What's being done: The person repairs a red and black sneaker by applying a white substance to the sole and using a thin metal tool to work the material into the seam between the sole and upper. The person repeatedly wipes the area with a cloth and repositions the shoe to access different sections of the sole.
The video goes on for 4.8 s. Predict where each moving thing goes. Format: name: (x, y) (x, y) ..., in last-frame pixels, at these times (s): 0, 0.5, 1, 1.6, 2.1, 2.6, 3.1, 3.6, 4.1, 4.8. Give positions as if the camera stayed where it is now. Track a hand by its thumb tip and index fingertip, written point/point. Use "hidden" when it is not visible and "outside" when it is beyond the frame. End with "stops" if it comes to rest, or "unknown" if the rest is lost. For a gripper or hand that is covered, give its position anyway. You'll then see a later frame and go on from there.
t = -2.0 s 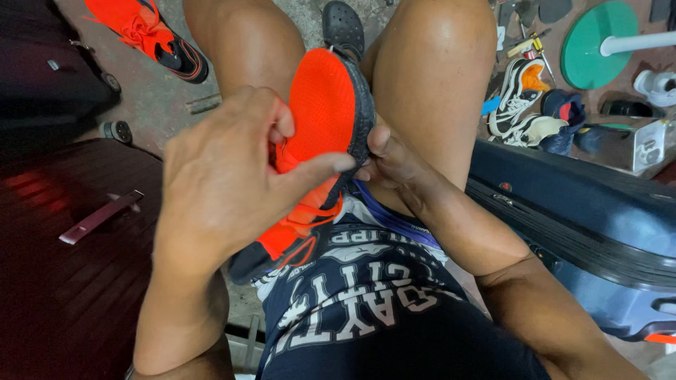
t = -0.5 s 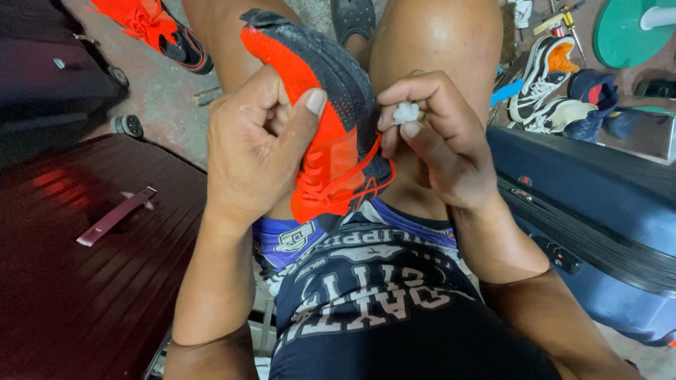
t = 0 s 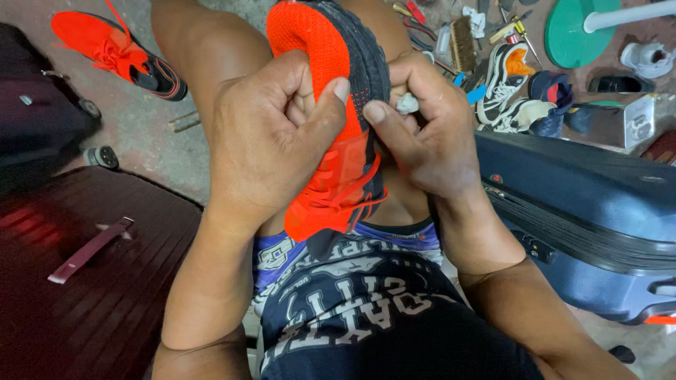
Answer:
red and black sneaker: (333, 132) (341, 129) (366, 95) (367, 109) (303, 123) (308, 134) (308, 144) (306, 147) (319, 143) (362, 127)
small white cloth wad: (408, 103) (410, 106) (433, 99) hidden hidden hidden hidden hidden hidden (550, 54)
left hand: (341, 85)/(303, 121) (349, 70)/(307, 110) (388, 120)/(351, 130) (357, 165)/(352, 142) (346, 161)/(348, 138) (352, 174)/(349, 156) (353, 165)/(360, 136) (356, 151)/(348, 157) (383, 169)/(355, 148) (375, 108)/(353, 79)
right hand: (367, 105)/(378, 95) (374, 108)/(382, 107) (388, 129)/(396, 74) (445, 110)/(424, 88) (380, 158)/(395, 119) (381, 143)/(380, 142) (387, 151)/(379, 157) (385, 213)/(398, 179) (380, 138)/(418, 78) (538, 57)/(531, 60)

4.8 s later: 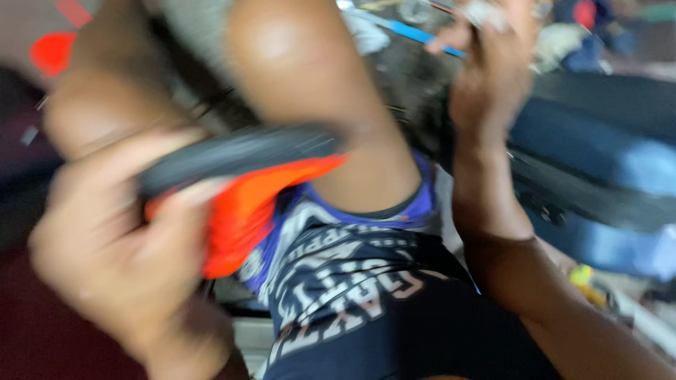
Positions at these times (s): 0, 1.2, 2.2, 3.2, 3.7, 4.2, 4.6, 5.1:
red and black sneaker: (238, 185) (253, 135) (228, 156) (218, 153) (221, 129) (216, 148) (193, 167) (209, 178)
small white cloth wad: (484, 15) hidden hidden (422, 28) (411, 29) (399, 30) (420, 49) (267, 154)
thin stick tool: hidden hidden hidden (416, 35) (419, 33) (423, 29) outside (265, 102)
left hand: (251, 158)/(209, 139) (246, 159)/(213, 104) (263, 162)/(221, 106) (270, 162)/(225, 113) (268, 137)/(212, 93) (263, 149)/(212, 103) (258, 167)/(196, 122) (262, 169)/(216, 135)
right hand: (471, 22)/(465, 26) (391, 49)/(399, 55) outside/(327, 9) (448, 5)/(429, 19) (394, 21)/(378, 17) outside/(411, 3) outside (244, 124)/(242, 112)

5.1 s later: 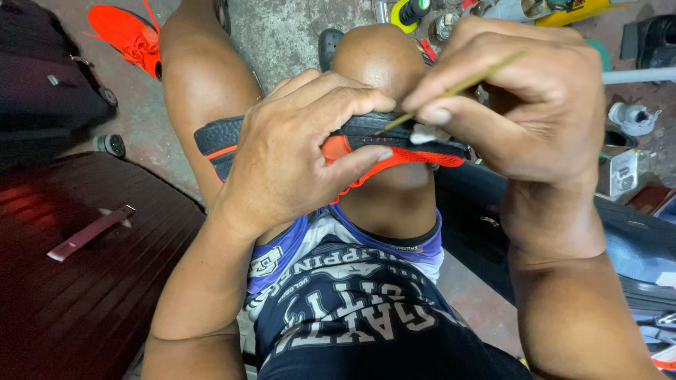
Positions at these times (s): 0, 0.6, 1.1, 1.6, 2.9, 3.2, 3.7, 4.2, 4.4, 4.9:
red and black sneaker: (343, 146) (336, 143) (345, 140) (360, 134) (394, 124) (401, 122) (414, 119) (416, 116) (426, 110) (518, 82)
small white cloth wad: (427, 134) (413, 146) (430, 150) (431, 151) (455, 152) (475, 155) (467, 155) (457, 152) (501, 149) (459, 110)
thin stick tool: (452, 92) (408, 102) (432, 104) (434, 108) (462, 108) (489, 113) (477, 112) (460, 106) (530, 101) (454, 122)
left hand: (389, 152)/(376, 110) (388, 145)/(375, 103) (384, 149)/(378, 102) (394, 155)/(387, 101) (394, 152)/(387, 101) (396, 153)/(392, 103) (400, 150)/(392, 101) (403, 153)/(393, 102) (402, 149)/(393, 100) (378, 136)/(362, 74)
right hand: (421, 105)/(423, 95) (382, 115)/(396, 115) (399, 113)/(411, 116) (413, 116)/(417, 118) (440, 118)/(441, 118) (456, 117)/(458, 116) (446, 120)/(448, 119) (432, 121)/(446, 124) (512, 110)/(509, 118) (478, 88)/(463, 91)

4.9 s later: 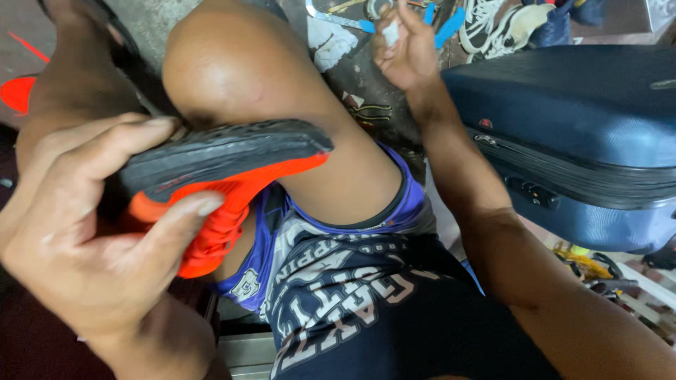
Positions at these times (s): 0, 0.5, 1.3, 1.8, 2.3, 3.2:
red and black sneaker: hidden (234, 93) hidden outside (186, 24) outside
small white cloth wad: (392, 33) (378, 68) (363, 74) (349, 60) (336, 47) outside
left hand: (226, 187)/(152, 140) (208, 220)/(132, 111) (257, 169)/(188, 42) (149, 23)/outside (182, 24)/(170, 32) outside
right hand: outside/(386, 8) (370, 50)/(369, 44) (351, 58)/(347, 51) (347, 52)/(345, 50) (334, 43)/(333, 40) outside

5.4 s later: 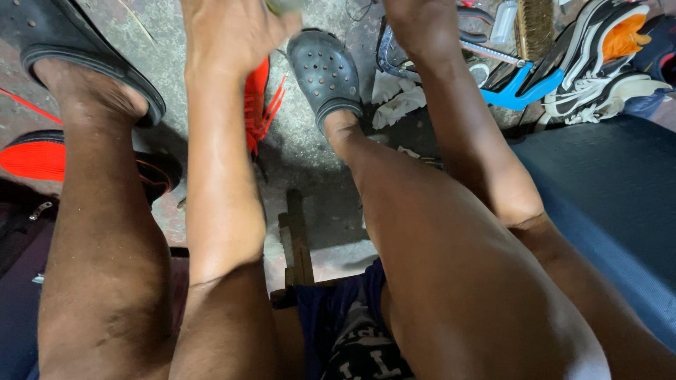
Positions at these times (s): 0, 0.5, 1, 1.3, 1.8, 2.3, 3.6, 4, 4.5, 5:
red and black sneaker: (257, 103) (257, 103) (257, 103) (282, 102) outside hidden outside outside outside outside
small white cloth wad: hidden (365, 22) (391, 67) (432, 103) (568, 134) outside outside outside outside outside

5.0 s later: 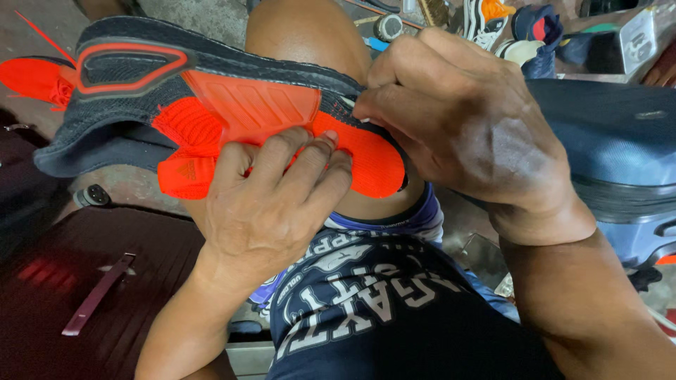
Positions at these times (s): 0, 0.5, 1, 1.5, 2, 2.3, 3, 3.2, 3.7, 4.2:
red and black sneaker: (232, 111) (253, 110) (254, 109) (250, 111) (249, 110) (248, 108) (247, 110) (246, 103) (305, 78) (275, 121)
small white cloth wad: (362, 116) (386, 108) (372, 114) (380, 119) (357, 105) (342, 97) (401, 90) (421, 87) (476, 81) (383, 69)
left hand: (332, 169)/(334, 154) (339, 160)/(342, 148) (340, 157)/(343, 144) (342, 156)/(341, 147) (342, 172)/(341, 157) (339, 173)/(339, 158) (340, 154)/(342, 143) (336, 145)/(338, 139) (287, 109)/(255, 107) (246, 76)/(230, 77)
right hand: (367, 118)/(372, 110) (385, 117)/(388, 96) (391, 110)/(413, 117) (390, 111)/(414, 123) (375, 101)/(389, 108) (373, 92)/(376, 91) (390, 109)/(406, 119) (402, 111)/(412, 113) (482, 82)/(483, 63) (351, 71)/(362, 72)

